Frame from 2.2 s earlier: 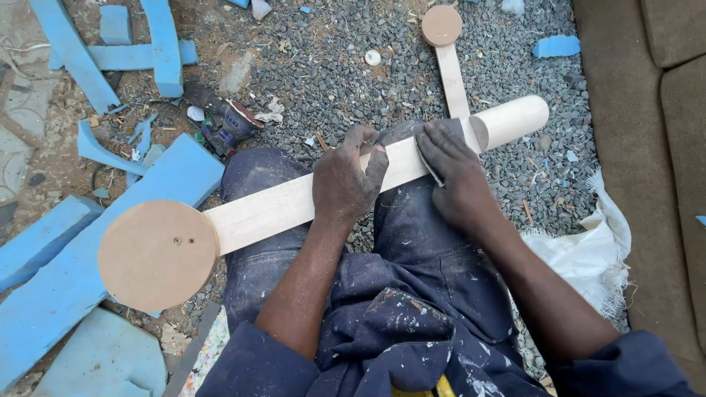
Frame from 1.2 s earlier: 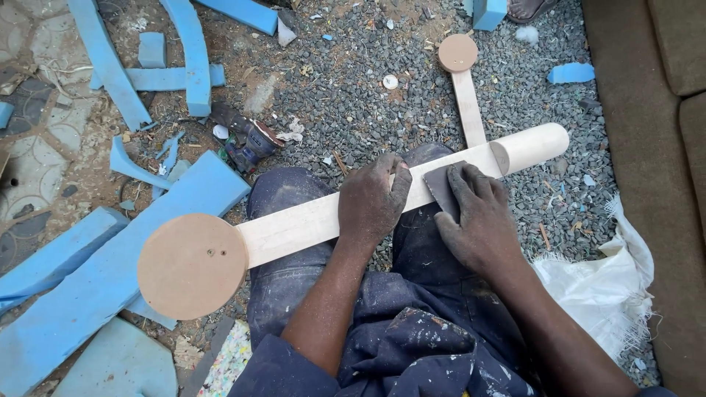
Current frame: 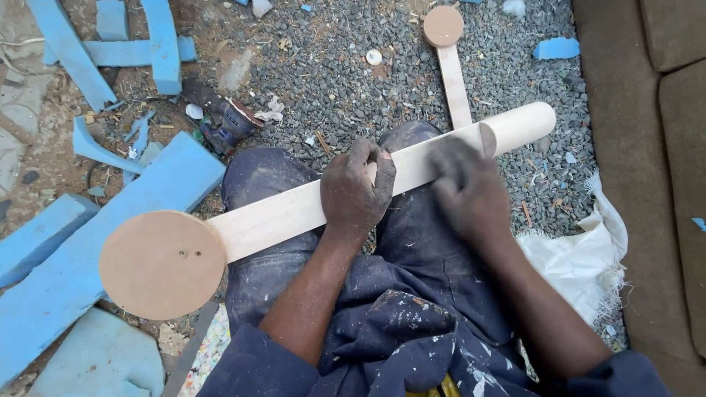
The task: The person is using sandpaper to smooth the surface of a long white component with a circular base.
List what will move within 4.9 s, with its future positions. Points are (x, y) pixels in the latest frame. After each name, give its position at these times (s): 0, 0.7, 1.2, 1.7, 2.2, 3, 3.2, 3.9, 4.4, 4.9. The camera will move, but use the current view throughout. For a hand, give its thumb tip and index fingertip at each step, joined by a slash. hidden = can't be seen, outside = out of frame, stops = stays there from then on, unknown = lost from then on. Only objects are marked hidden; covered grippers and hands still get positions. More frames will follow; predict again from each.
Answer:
long white wooden piece with large round base: (311, 206) (309, 202) (309, 203) (313, 200) (311, 198) (315, 198) (315, 201) (314, 192) stops
dark folded sandpaper: (448, 158) (456, 150) (439, 173) (492, 154) (495, 155) (492, 117) (484, 109) (478, 108) (478, 115) (522, 167)
left hand: (385, 153)/(378, 162) (380, 154)/(374, 163) (388, 147)/(376, 153) (399, 163)/(384, 152) (448, 176)/(415, 137) (439, 162)/(415, 128) (437, 163)/(413, 129) (429, 163)/(409, 133) (427, 163)/(408, 132) (413, 177)/(402, 141)
right hand: (440, 183)/(449, 145) (446, 173)/(460, 136) (432, 202)/(446, 154) (500, 170)/(501, 138) (482, 156)/(523, 118) (475, 123)/(503, 105) (469, 114)/(497, 95) (465, 102)/(491, 85) (459, 115)/(485, 99) (503, 163)/(545, 139)

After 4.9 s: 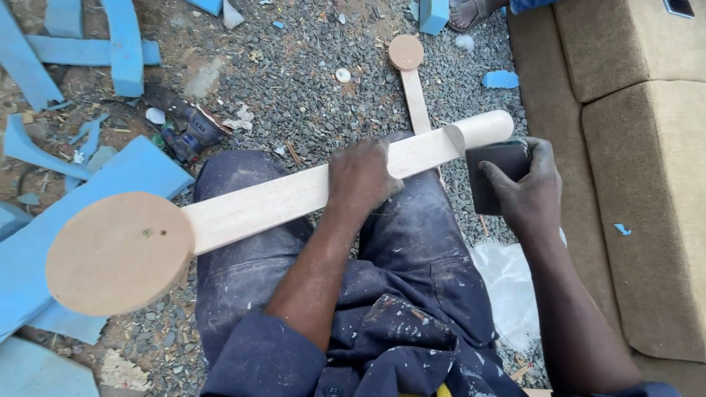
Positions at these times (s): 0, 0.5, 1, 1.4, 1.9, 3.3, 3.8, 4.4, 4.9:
long white wooden piece with large round base: (296, 195) (342, 191) (347, 194) (384, 181) (372, 180) (379, 181) (384, 175) (378, 174) (376, 179)
dark folded sandpaper: (496, 171) (486, 164) (398, 195) (481, 162) (476, 152) (418, 175) (430, 183) (489, 167) (500, 162)
left hand: (397, 180)/(386, 147) (368, 208)/(338, 179) (369, 204)/(341, 182) (402, 200)/(376, 168) (351, 151)/(333, 187) (369, 168)/(357, 170) (380, 204)/(378, 154) (406, 215)/(411, 175) (380, 206)/(352, 176)
right hand: (480, 168)/(515, 147) (472, 172)/(467, 139) (412, 225)/(389, 185) (484, 193)/(476, 149) (478, 180)/(474, 138) (422, 198)/(414, 180) (441, 200)/(424, 178) (488, 169)/(514, 152) (489, 150)/(521, 123)

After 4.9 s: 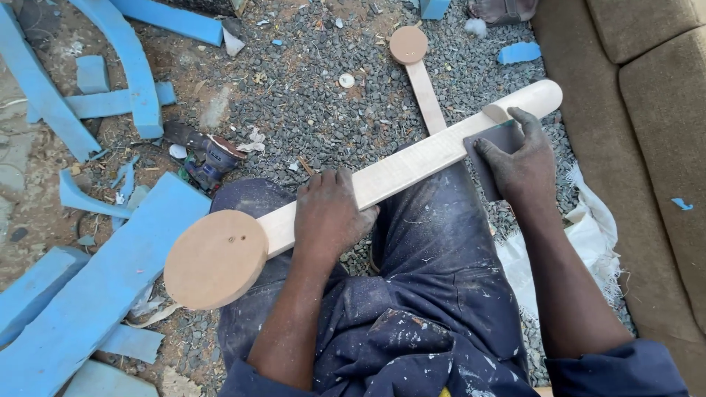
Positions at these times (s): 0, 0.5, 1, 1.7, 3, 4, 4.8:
dark folded sandpaper: (491, 152) (482, 162) (461, 154) (469, 142) (431, 167) (426, 163) (461, 150)
left hand: (372, 212)/(343, 185) (365, 212)/(346, 182) (366, 215)/(345, 181) (355, 209)/(343, 177) (380, 197)/(364, 170) (379, 195)/(363, 170) (383, 201)/(366, 169)
right hand: (477, 142)/(509, 109) (470, 152)/(494, 140) (454, 182)/(460, 155) (456, 165)/(458, 150) (415, 195)/(418, 180) (411, 193)/(414, 178) (449, 170)/(451, 147)

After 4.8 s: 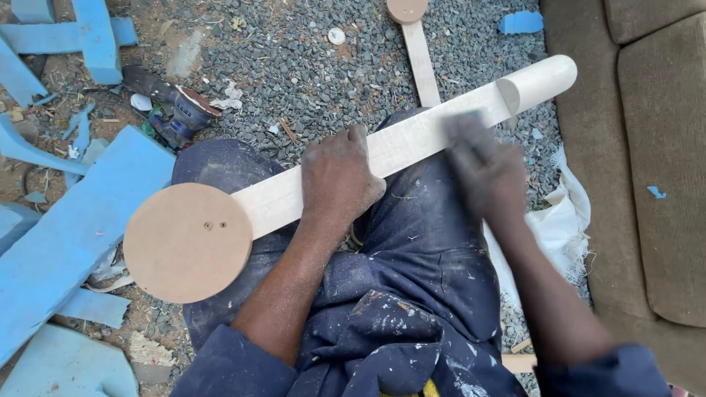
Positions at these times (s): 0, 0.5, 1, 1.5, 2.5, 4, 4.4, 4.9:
dark folded sandpaper: (463, 129) (482, 124) (469, 135) (467, 136) (486, 120) (457, 119) (415, 143) (478, 92)
right hand: (447, 151)/(453, 124) (477, 137)/(479, 117) (477, 169)/(470, 119) (460, 167)/(474, 131) (476, 148)/(492, 107) (446, 129)/(453, 110) (412, 158)/(423, 131) (475, 112)/(483, 87)

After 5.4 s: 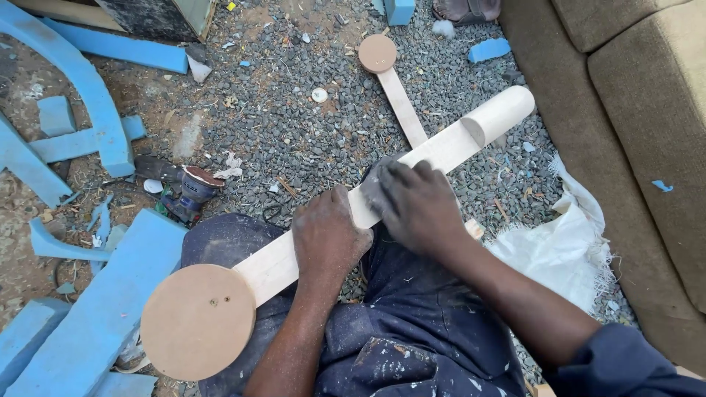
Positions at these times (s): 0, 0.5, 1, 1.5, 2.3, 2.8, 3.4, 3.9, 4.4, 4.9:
dark folded sandpaper: (376, 187) (428, 136) (385, 187) (394, 200) (446, 142) (447, 121) (479, 112) (398, 199) (458, 147) (430, 177)
left hand: (360, 230)/(340, 204) (361, 228)/(340, 203) (362, 226)/(341, 202) (361, 223)/(344, 200) (359, 218)/(348, 196) (364, 211)/(353, 192) (360, 207)/(355, 194) (365, 213)/(354, 195) (372, 230)/(349, 204) (375, 228)/(351, 195)
right hand: (376, 199)/(379, 171) (432, 142)/(429, 127) (393, 201)/(388, 180) (401, 221)/(393, 195) (442, 141)/(447, 133) (447, 130)/(446, 117) (478, 115)/(477, 110) (403, 219)/(396, 188) (454, 161)/(464, 138) (436, 199)/(434, 167)

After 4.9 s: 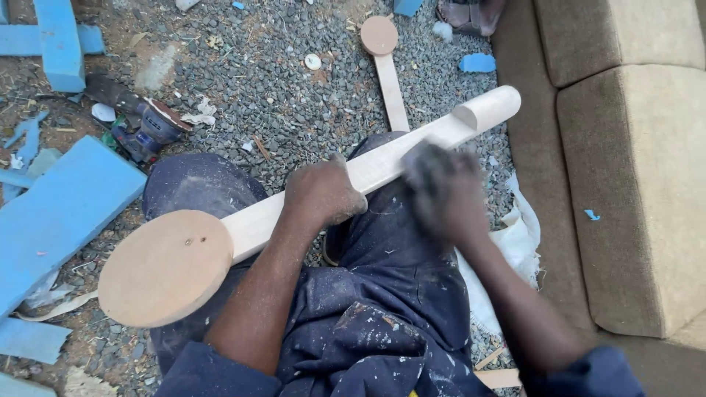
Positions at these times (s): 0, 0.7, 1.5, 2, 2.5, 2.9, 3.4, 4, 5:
long white wooden piece with large round base: (322, 190) (323, 194) (296, 203) (285, 218) (284, 221) (284, 220) (283, 212) stops
dark folded sandpaper: (417, 161) (444, 148) (436, 160) (414, 154) (412, 150) (412, 150) (418, 141) (405, 126) (414, 153)
left hand: (355, 200)/(333, 163) (346, 196)/(337, 168) (381, 183)/(363, 147) (375, 181)/(365, 162) (375, 185)/(362, 156) (374, 181)/(362, 159) (372, 174)/(362, 149) (380, 181)/(364, 155) (378, 182)/(361, 162)
right hand: (418, 184)/(423, 152) (453, 171)/(449, 147) (431, 190)/(438, 146) (410, 178)/(419, 144) (409, 159)/(418, 139) (405, 156)/(409, 146) (413, 150)/(420, 140) (407, 141)/(411, 124) (419, 170)/(417, 151)

